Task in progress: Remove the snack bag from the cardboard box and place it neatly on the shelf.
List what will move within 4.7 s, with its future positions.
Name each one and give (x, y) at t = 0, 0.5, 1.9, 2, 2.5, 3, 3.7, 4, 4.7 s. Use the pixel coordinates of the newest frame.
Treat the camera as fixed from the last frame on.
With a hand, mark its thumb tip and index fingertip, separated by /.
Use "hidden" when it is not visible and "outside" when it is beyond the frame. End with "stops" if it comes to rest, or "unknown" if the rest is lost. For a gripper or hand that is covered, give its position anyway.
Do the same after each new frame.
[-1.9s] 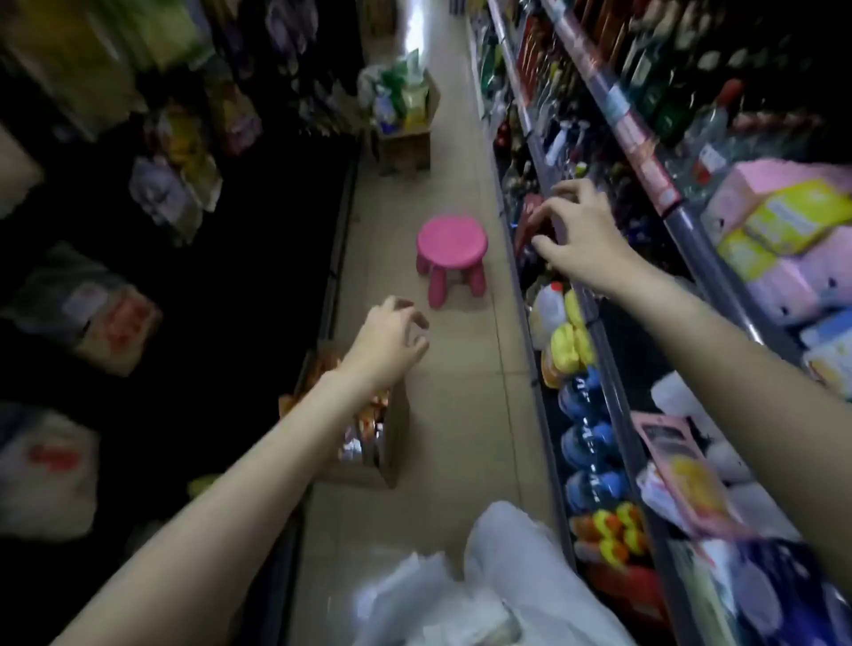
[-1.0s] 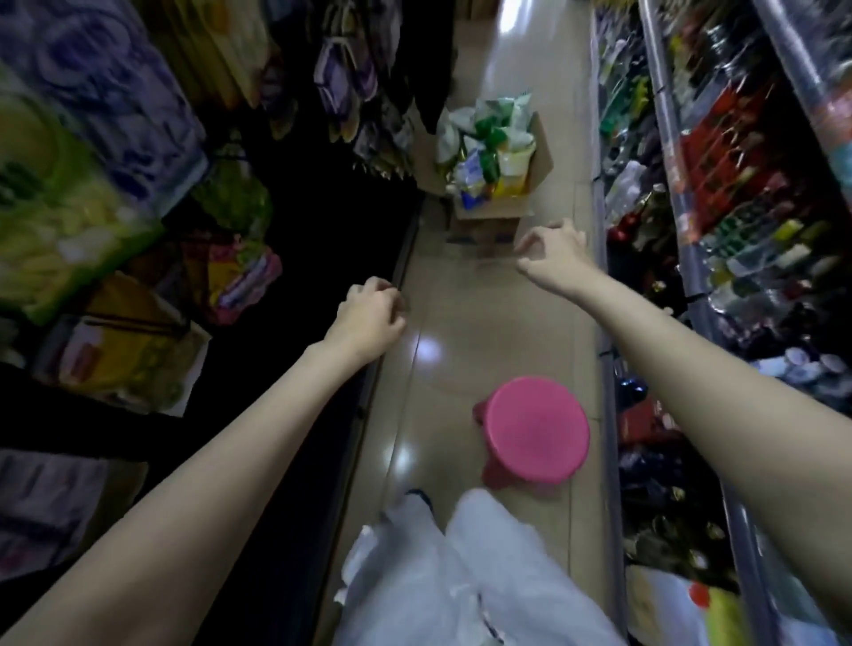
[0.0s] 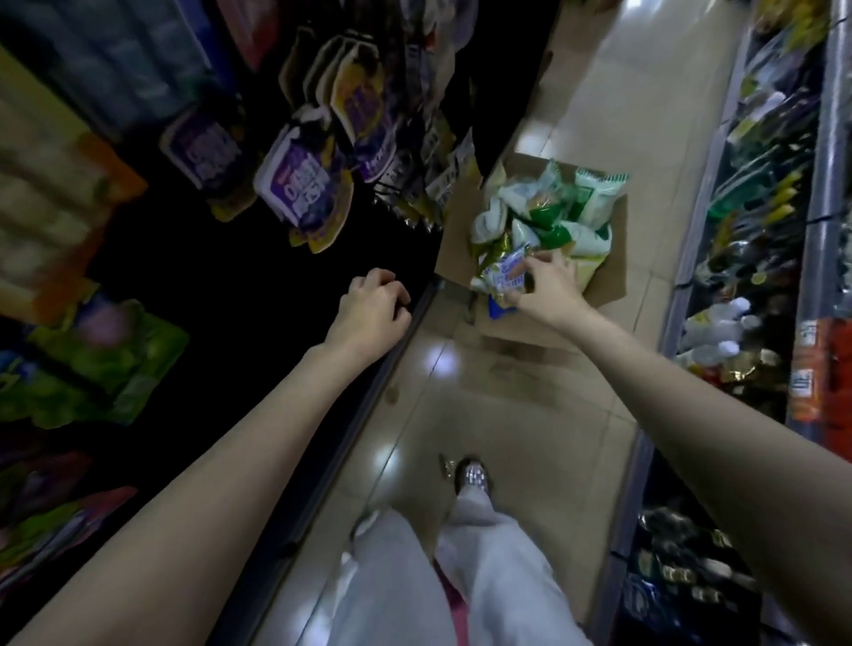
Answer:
blue and white snack bag: (505, 280) (505, 280) (471, 297) (460, 296) (385, 315) (404, 298) (406, 294) (365, 304) (347, 297)
olive-gold and white snack bag: (489, 224) (489, 224) (489, 224) (489, 224) (489, 224) (489, 224) (476, 234) (406, 250) (377, 285)
left hand: (404, 305)/(403, 295) (446, 311)/(443, 288) (461, 294)/(443, 273) (447, 291)/(424, 272) (382, 313)/(370, 296) (405, 298)/(392, 285) (404, 292)/(392, 284) (367, 304)/(347, 302) (356, 301)/(338, 297)
right hand: (507, 289)/(514, 275) (489, 310)/(508, 276) (485, 317)/(483, 278) (475, 314)/(471, 275) (398, 338)/(396, 291) (455, 275)/(459, 258) (485, 227)/(487, 221) (421, 247)/(416, 238) (372, 286)/(366, 281)

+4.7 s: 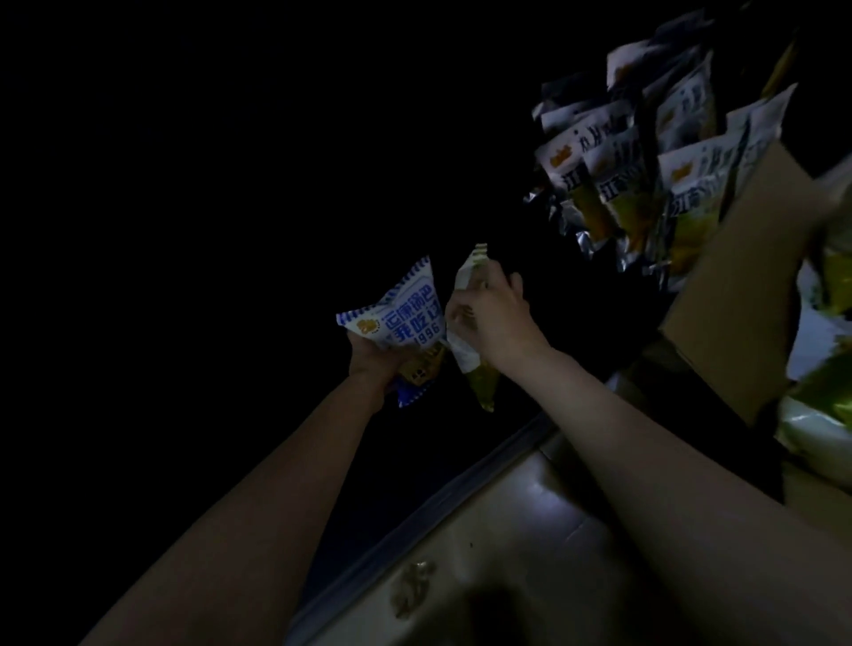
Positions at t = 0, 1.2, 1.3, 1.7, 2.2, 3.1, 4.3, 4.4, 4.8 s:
blue and white snack bag: (402, 330) (395, 296) (397, 302) (409, 300) (407, 308) (389, 265) (378, 260) (378, 263) (379, 250)
olive-gold and white snack bag: (473, 326) (452, 334) (450, 333) (392, 380) (362, 392) (358, 397) (424, 275) (424, 280) (428, 266)
left hand: (414, 345)/(386, 323) (414, 372)/(401, 330) (408, 377)/(387, 330) (369, 373)/(327, 349) (381, 401)/(305, 392) (393, 420)/(334, 388) (420, 332)/(369, 298) (411, 340)/(363, 301) (419, 323)/(379, 279)
right hand: (456, 319)/(448, 303) (471, 370)/(489, 273) (467, 369)/(485, 278) (415, 394)/(422, 336) (391, 339)/(440, 301) (415, 304)/(432, 266) (438, 302)/(464, 245) (439, 299)/(471, 238) (428, 294)/(446, 235)

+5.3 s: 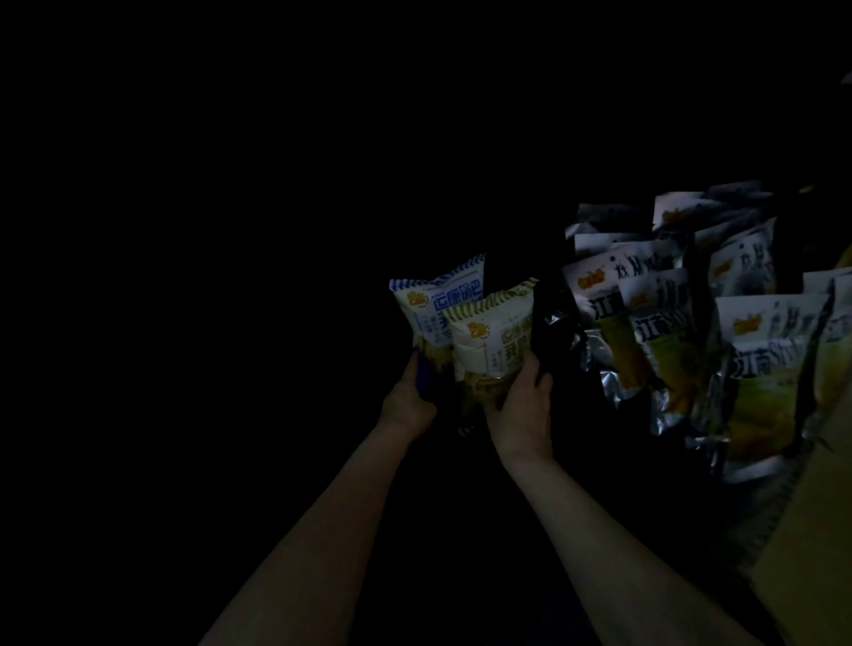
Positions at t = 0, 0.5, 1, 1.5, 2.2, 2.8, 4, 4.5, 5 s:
olive-gold and white snack bag: hidden outside outside outside (294, 524) (304, 407) (496, 374) (583, 399) (551, 390)
green and white snack bag: hidden hidden hidden hidden (441, 465) (409, 607) (407, 549) (405, 541) (398, 509)
left hand: (431, 403)/(412, 345) (406, 420)/(403, 341) outside outside (313, 524)/(254, 507) (311, 440)/(247, 366) (404, 516)/(329, 451) (406, 505)/(330, 439) (397, 492)/(329, 415)
right hand: (489, 400)/(525, 345) (508, 386)/(558, 282) outside outside (408, 468)/(493, 372) (327, 415)/(357, 385) (466, 373)/(515, 404) (558, 374)/(614, 424) (530, 418)/(589, 396)

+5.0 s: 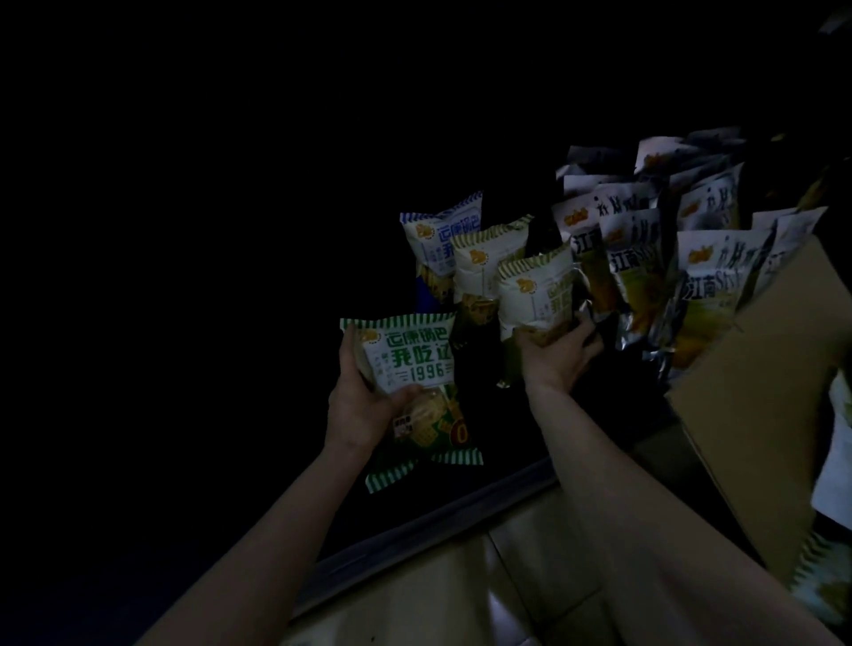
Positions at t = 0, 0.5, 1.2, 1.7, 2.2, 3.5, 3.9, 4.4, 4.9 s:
green and white snack bag: (413, 397) (365, 384) (343, 336) (334, 285) (333, 287) (334, 272) stops
green and white snack bag: hidden hidden hidden hidden hidden hidden outside (283, 363) (121, 459)
green and white snack bag: hidden hidden hidden hidden hidden outside outside (481, 309) (226, 446)
left hand: (410, 387)/(351, 328) (365, 364)/(293, 331) (338, 355)/(308, 300) (348, 327)/(315, 271) (333, 315)/(305, 263) outside (734, 395)/(592, 276) (332, 368)/(267, 307) (177, 452)/(113, 411)
right hand: (518, 332)/(568, 315) (524, 330)/(550, 309) (363, 365)/(397, 331) (367, 339)/(372, 290) (438, 329)/(446, 281) outside outside (474, 251)/(491, 212) (330, 462)/(331, 369)

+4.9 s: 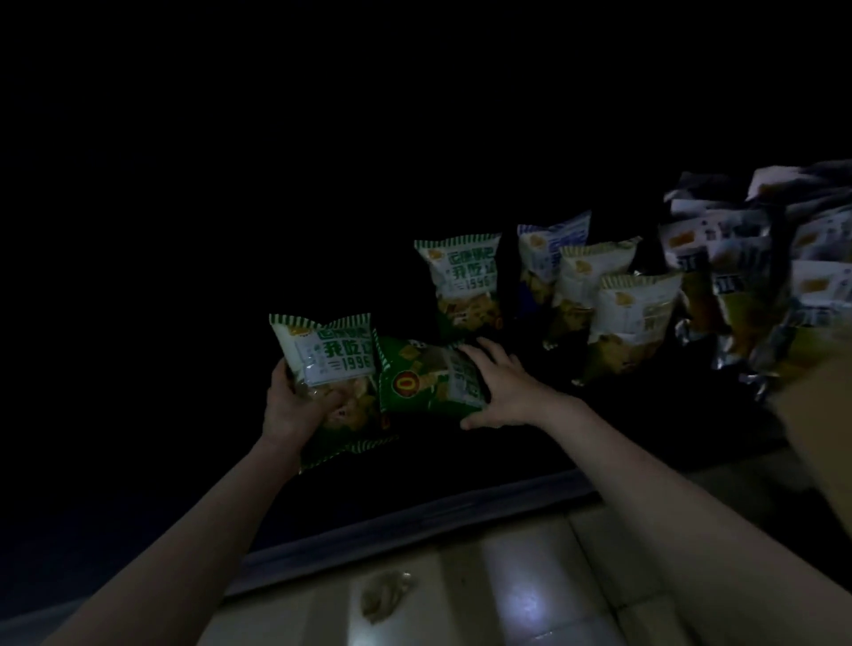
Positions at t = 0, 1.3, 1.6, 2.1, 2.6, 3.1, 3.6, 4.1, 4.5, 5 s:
green and white snack bag: (333, 386) (428, 386) (499, 373) (532, 358) (527, 356) (533, 355) (539, 354) (538, 344) stops
green and white snack bag: (433, 380) (482, 316) (505, 295) (505, 295) (505, 295) (518, 292) (516, 286) stops
open cardboard box: (815, 433) (815, 433) (815, 433) (815, 433) (815, 433) (815, 433) (815, 433) (815, 433) (815, 433) outside
left hand: (344, 394)/(300, 357) (424, 416)/(393, 348) (512, 399)/(459, 341) (542, 400)/(496, 334) (525, 373)/(479, 316) (486, 343)/(451, 301) (490, 357)/(468, 306) (495, 313)/(493, 271) (742, 357)/(750, 317) outside
right hand: (456, 422)/(456, 349) (502, 383)/(513, 346) (524, 368)/(543, 332) (552, 370)/(576, 340) (534, 372)/(570, 334) (529, 354)/(581, 314) (528, 350)/(580, 310) (566, 358)/(616, 316) outside outside

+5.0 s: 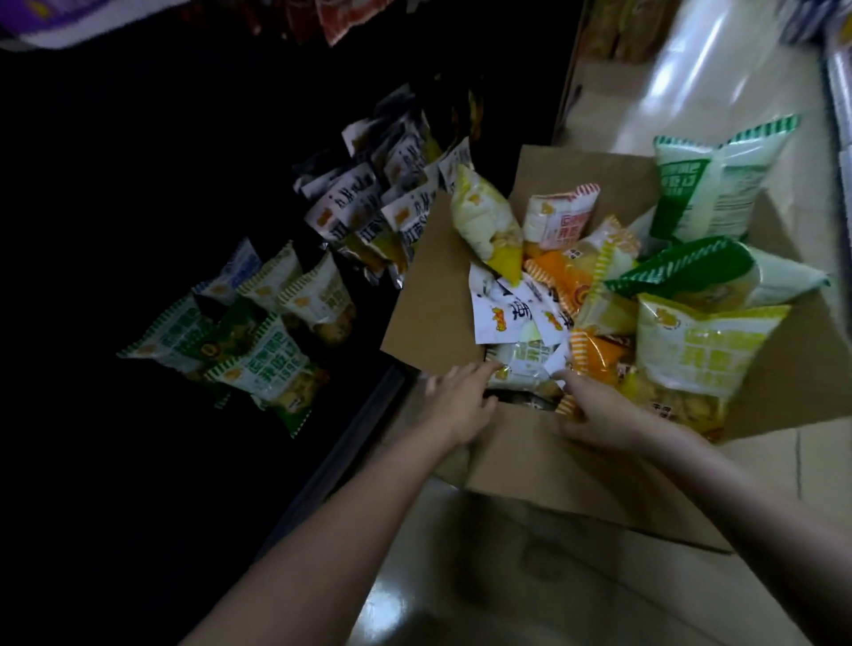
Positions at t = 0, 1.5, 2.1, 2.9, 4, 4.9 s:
yellow and white snack bag: (487, 224) (487, 224) (351, 335) (77, 494) (112, 416) (82, 455)
open cardboard box: (619, 340) (507, 512) (438, 471) stops
left hand: (493, 392)/(501, 356) (295, 603)/(320, 521) (280, 442)/(237, 395) (44, 508)/(46, 488) (153, 453)/(104, 430) (140, 550)/(110, 486)
right hand: (552, 427)/(547, 372) (409, 512)/(408, 479) (338, 403)/(340, 329) (76, 547)/(123, 461) (157, 462)/(148, 415) (180, 550)/(159, 461)

